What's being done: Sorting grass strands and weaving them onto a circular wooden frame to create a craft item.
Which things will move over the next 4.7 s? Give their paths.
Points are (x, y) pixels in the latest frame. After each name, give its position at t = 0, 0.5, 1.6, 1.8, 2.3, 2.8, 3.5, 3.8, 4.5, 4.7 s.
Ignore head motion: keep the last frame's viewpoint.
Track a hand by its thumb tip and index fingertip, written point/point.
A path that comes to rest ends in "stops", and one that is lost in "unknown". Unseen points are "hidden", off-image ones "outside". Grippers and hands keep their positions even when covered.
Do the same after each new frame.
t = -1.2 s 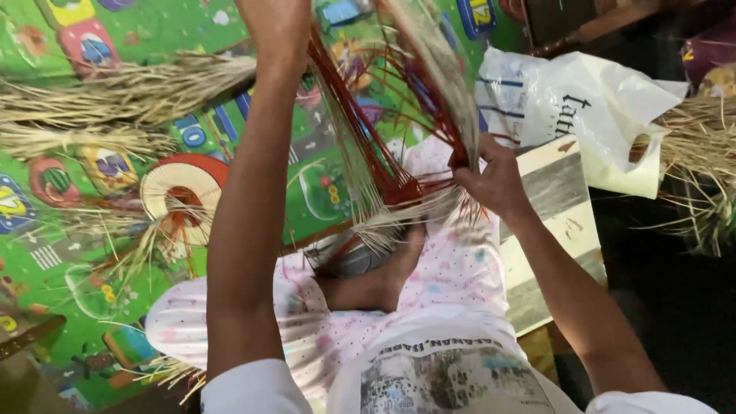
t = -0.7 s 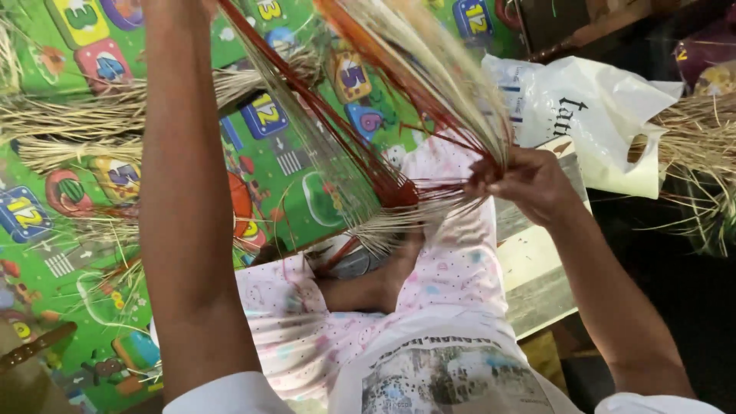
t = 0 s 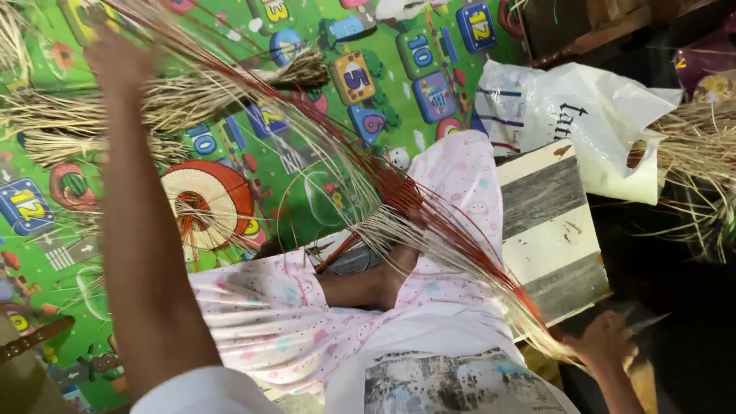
red and cream grass strand weaving: (391, 205) (387, 210) (387, 223) (386, 217) (386, 211) (389, 207) (387, 212) (381, 209) (371, 208) (368, 213)
right hand: (561, 333)/(609, 306) (421, 169)/(412, 165) (401, 185)/(389, 180) (397, 174)/(392, 166) (392, 184)/(388, 166) (395, 184)/(390, 164) (402, 186)/(406, 184) (387, 204)/(390, 206) (377, 203)/(391, 205) (368, 242)/(372, 263)

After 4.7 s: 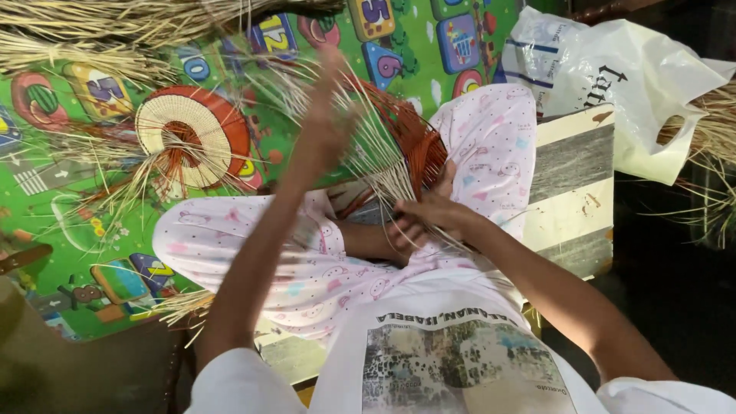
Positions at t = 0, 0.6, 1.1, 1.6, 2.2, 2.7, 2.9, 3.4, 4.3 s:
red and cream grass strand weaving: (403, 167) (410, 169) (399, 160) (400, 158) (396, 152) (397, 155) (393, 155) (398, 160) (403, 170)
left hand: (351, 106)/(327, 60) (381, 160)/(375, 162) (361, 195)/(356, 199) (364, 197)/(359, 199) (367, 193)/(357, 200) (366, 193)/(358, 201) (365, 194)/(360, 200) (369, 192)/(360, 202) (387, 213)/(384, 220)
right hand: (398, 199)/(398, 222) (514, 299)/(526, 274) (364, 185)/(360, 175) (365, 182)/(369, 178) (366, 174)/(374, 171) (361, 175)/(374, 173) (353, 167)/(365, 166) (388, 194)/(396, 198) (386, 197)/(385, 193)

